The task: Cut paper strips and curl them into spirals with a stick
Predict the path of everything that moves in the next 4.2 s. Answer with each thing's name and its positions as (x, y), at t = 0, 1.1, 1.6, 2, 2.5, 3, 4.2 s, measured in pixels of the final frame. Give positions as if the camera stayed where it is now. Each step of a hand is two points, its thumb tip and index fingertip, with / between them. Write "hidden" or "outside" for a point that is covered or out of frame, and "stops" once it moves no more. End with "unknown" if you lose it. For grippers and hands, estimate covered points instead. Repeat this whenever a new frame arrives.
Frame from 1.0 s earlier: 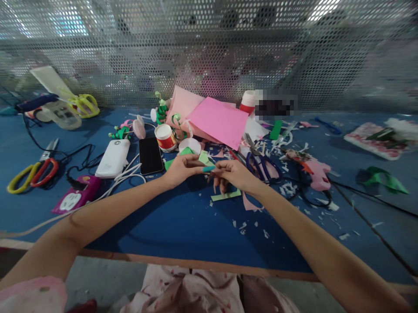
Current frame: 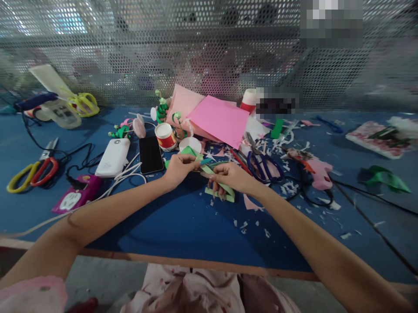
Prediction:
light green paper strip: (223, 187) (215, 195) (214, 194) (213, 186) (211, 192) (213, 188) (206, 188)
left hand: (207, 163)/(200, 164) (215, 183)/(212, 183) (219, 182)/(212, 182) (220, 182)/(211, 181) (211, 182)/(207, 181) (217, 192)/(209, 186) (218, 185)/(204, 183)
right hand: (205, 176)/(211, 182) (210, 167)/(219, 177) (211, 166)/(220, 176) (215, 162)/(223, 172) (211, 167)/(219, 176) (210, 168)/(219, 177) (210, 170)/(223, 180)

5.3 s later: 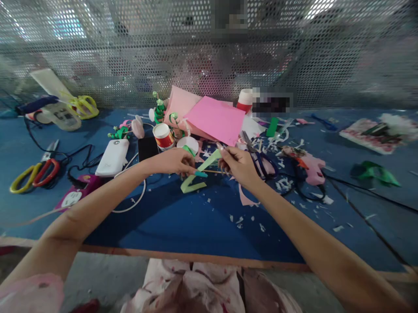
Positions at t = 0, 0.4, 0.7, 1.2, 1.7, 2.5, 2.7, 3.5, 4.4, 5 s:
light green paper strip: (196, 175) (192, 182) (191, 182) (195, 183) (194, 185) (202, 174) (202, 174) (218, 143) (222, 147) (214, 148)
left hand: (197, 173)/(195, 171) (206, 168)/(200, 171) (209, 173)/(201, 173) (209, 167)/(198, 171) (207, 174)/(203, 173) (213, 165)/(208, 166) (213, 166)/(209, 166) (209, 174)/(206, 172) (210, 173)/(210, 171) (210, 175)/(210, 175)
right hand: (219, 149)/(221, 161) (218, 152)/(215, 166) (213, 158)/(215, 167) (220, 154)/(222, 165) (212, 160)/(214, 169) (215, 161)/(214, 168) (211, 164)/(212, 172) (213, 154)/(214, 155) (214, 156)/(220, 159) (213, 155)/(218, 160)

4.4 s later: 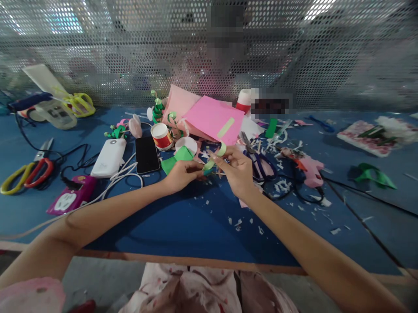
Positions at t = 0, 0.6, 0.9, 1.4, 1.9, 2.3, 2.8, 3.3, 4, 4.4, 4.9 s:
light green paper strip: (221, 148) (213, 149) (215, 150) (216, 152) (208, 175) (218, 185) (232, 186) (234, 171) (217, 184) (223, 169) (208, 170)
left hand: (209, 174)/(208, 172) (209, 176)/(209, 176) (207, 174)/(210, 172) (205, 169)/(208, 166) (200, 164)/(203, 153) (197, 162)/(202, 155) (191, 162)/(202, 157) (193, 166)/(205, 161) (199, 172)/(210, 171) (200, 172)/(208, 165) (205, 173)/(206, 151)
right hand: (213, 157)/(219, 160) (212, 157)/(217, 161) (210, 160)/(213, 164) (210, 162)/(211, 166) (227, 149)/(212, 173) (205, 170)/(212, 163) (229, 152)/(206, 167) (217, 166)/(207, 165) (204, 172)/(210, 169) (206, 167)/(212, 165) (206, 168)/(216, 161)

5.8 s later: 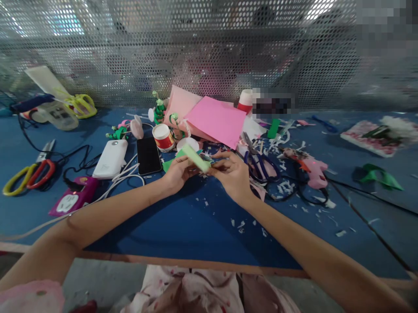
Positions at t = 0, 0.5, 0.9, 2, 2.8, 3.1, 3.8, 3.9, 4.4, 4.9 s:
light green paper strip: (195, 157) (195, 149) (195, 151) (185, 162) (204, 181) (207, 186) (223, 181) (224, 180) (228, 189) (223, 189)
left hand: (199, 158)/(198, 160) (207, 166)/(201, 168) (209, 168)/(203, 168) (202, 162)/(197, 159) (204, 170)/(209, 164) (207, 171)/(213, 164) (212, 176)/(212, 159) (212, 176)/(212, 159) (208, 172)/(210, 162) (206, 171)/(208, 166)
right hand: (205, 168)/(213, 159) (204, 168)/(219, 157) (203, 171)/(219, 167) (208, 162)/(202, 168) (214, 159)/(210, 169) (214, 160)/(212, 166) (214, 159)/(209, 163) (214, 159)/(208, 162) (210, 162)/(209, 169) (214, 160)/(210, 171)

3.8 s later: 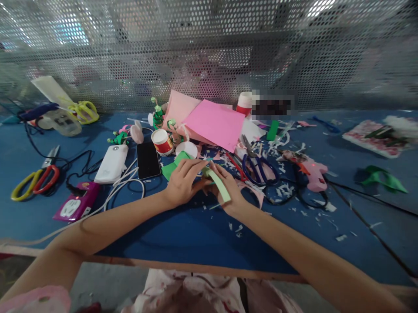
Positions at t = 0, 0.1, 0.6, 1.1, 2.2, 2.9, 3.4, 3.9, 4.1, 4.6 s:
light green paper strip: (220, 185) (221, 184) (225, 194) (220, 194) (219, 201) (212, 155) (218, 156) (237, 152) (235, 153) (228, 162)
left hand: (209, 181)/(209, 164) (209, 181)/(209, 164) (205, 176)/(206, 167) (203, 176)/(204, 171) (208, 187)/(201, 170) (207, 173)/(203, 174) (211, 178)/(206, 180) (211, 181)/(204, 179) (210, 187)/(203, 177) (213, 191)/(203, 176)
right hand: (210, 164)/(206, 168) (210, 164)/(206, 167) (207, 167)/(206, 173) (211, 165)/(207, 175) (205, 168)/(212, 179) (203, 169)/(205, 178) (209, 165)/(206, 180) (205, 165)/(209, 181) (203, 168)/(211, 180) (212, 161)/(218, 180)

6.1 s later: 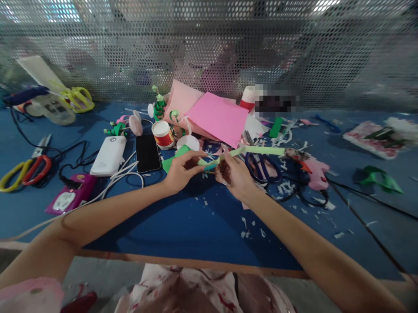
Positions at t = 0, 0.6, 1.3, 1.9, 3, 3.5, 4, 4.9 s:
light green paper strip: (245, 150) (246, 151) (247, 171) (240, 183) (232, 180) (240, 175) (245, 176) (242, 187)
left hand: (208, 168)/(207, 157) (209, 170)/(203, 162) (200, 174)/(204, 175) (211, 177)/(202, 163) (213, 185)/(206, 170) (213, 183)/(203, 168) (214, 180)/(208, 175) (214, 177)/(206, 178)
right hand: (223, 150)/(222, 163) (214, 159)/(217, 165) (213, 172)/(221, 167) (213, 168)/(218, 174) (208, 179)/(206, 176) (205, 178)/(207, 179) (206, 170)/(213, 174) (206, 168)/(214, 176)

